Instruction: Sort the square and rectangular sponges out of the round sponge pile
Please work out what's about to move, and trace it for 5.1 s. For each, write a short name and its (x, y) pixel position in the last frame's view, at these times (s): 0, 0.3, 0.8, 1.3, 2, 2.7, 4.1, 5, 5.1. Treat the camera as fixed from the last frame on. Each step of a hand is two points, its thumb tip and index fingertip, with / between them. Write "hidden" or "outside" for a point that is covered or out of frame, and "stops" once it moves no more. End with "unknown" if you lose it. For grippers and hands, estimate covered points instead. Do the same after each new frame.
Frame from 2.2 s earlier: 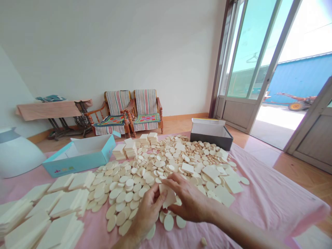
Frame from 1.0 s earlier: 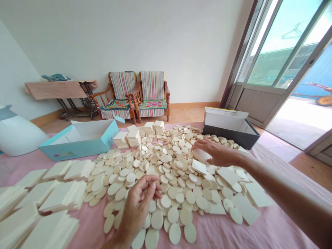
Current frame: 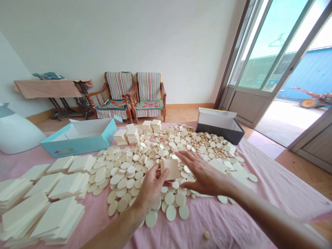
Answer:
small stack of square cream sponges: (170, 169) (153, 162) (158, 165) (157, 170) (149, 169) (139, 192) (144, 192) (62, 162) (68, 162)
square cream sponge: (170, 170) (153, 163) (159, 166) hidden hidden hidden hidden hidden hidden
square cream sponge: (218, 165) (218, 166) (190, 157) (159, 168) (151, 168) (143, 190) (144, 192) (61, 160) (67, 161)
left hand: (171, 168)/(169, 165) (154, 162)/(153, 162) (159, 164)/(158, 163) (160, 167)/(160, 166) (153, 168)/(153, 159) (146, 187)/(149, 179) (150, 203)/(151, 186) (64, 173)/(73, 158) (67, 175)/(77, 159)
right hand: (183, 183)/(175, 156) (230, 172)/(211, 161) (189, 168)/(188, 150) (155, 185)/(156, 158) (155, 182)/(150, 151) (153, 199)/(144, 183) (156, 202)/(148, 169) (169, 186)/(166, 173) (168, 186)/(165, 173)

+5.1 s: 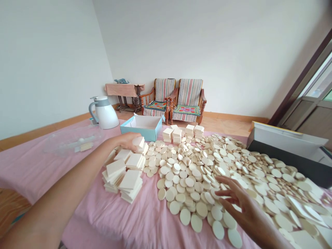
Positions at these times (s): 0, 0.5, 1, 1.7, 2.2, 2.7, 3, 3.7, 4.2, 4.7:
square cream sponge: outside outside outside outside (282, 215) (229, 162) (248, 169) (248, 169) (248, 169) (246, 171)
square cream sponge: hidden hidden hidden hidden hidden (316, 222) (312, 219) (302, 214) (274, 180) (215, 167)
left hand: (135, 151)/(141, 142) (138, 149)/(143, 141) (145, 145)/(150, 133) outside (235, 219)/(238, 208) (207, 166)/(207, 166) (229, 186)/(227, 182) (242, 194)/(253, 196) (229, 180)/(233, 178) (217, 171)/(210, 161)
right hand: (220, 195)/(216, 180) (224, 195)/(218, 182) (237, 205)/(228, 191) outside (275, 217)/(272, 192) (227, 169)/(226, 153) (259, 170)/(258, 160) (293, 222)/(297, 208) (274, 186)/(268, 172) (259, 180)/(236, 166)

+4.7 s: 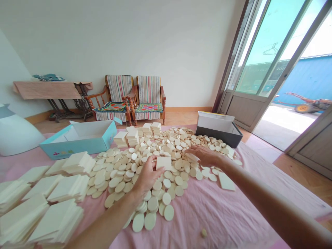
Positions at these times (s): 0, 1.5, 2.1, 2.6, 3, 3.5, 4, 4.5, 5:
square cream sponge: (192, 156) (159, 177) (58, 152) (71, 157) stops
square cream sponge: (164, 163) (159, 179) (58, 154) (71, 161) hidden hidden hidden hidden hidden
square cream sponge: hidden (191, 160) (191, 160) (191, 160) (191, 160) (191, 160) (171, 152) hidden hidden
square cream sponge: hidden hidden hidden hidden hidden hidden hidden (220, 167) (205, 151)
left hand: (166, 166)/(162, 158) (160, 175)/(160, 174) (68, 148)/(61, 155) (71, 152)/(65, 161) (82, 151)/(79, 143) (170, 220)/(175, 204) (171, 195)/(175, 194) (154, 170)/(160, 168) (184, 186)/(184, 179)
right hand: (201, 160)/(185, 154) (164, 189)/(162, 163) (189, 175)/(189, 168) (189, 175)/(188, 169) (202, 172)/(201, 166) (195, 162)/(196, 154) (174, 156)/(176, 150) (216, 169)/(223, 163) (204, 155)/(207, 149)

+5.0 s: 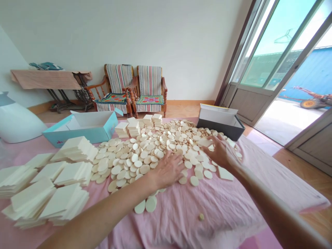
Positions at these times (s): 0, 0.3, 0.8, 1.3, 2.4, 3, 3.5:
square cream sponge: hidden hidden hidden hidden (153, 143) (161, 151) (169, 157)
square cream sponge: (206, 142) (202, 148) (197, 155) (194, 153) (170, 142) (164, 151) (171, 157)
left hand: (184, 174)/(183, 169) (160, 154)/(162, 152) (172, 170)/(178, 168) (174, 170)/(176, 161) (151, 152)/(156, 129) (162, 161)/(158, 135) (174, 156)/(171, 151)
right hand: (204, 147)/(207, 141) (210, 157)/(216, 155) (199, 158)/(192, 151) (196, 160)/(193, 151) (173, 148)/(170, 138) (167, 160)/(161, 149) (180, 164)/(171, 148)

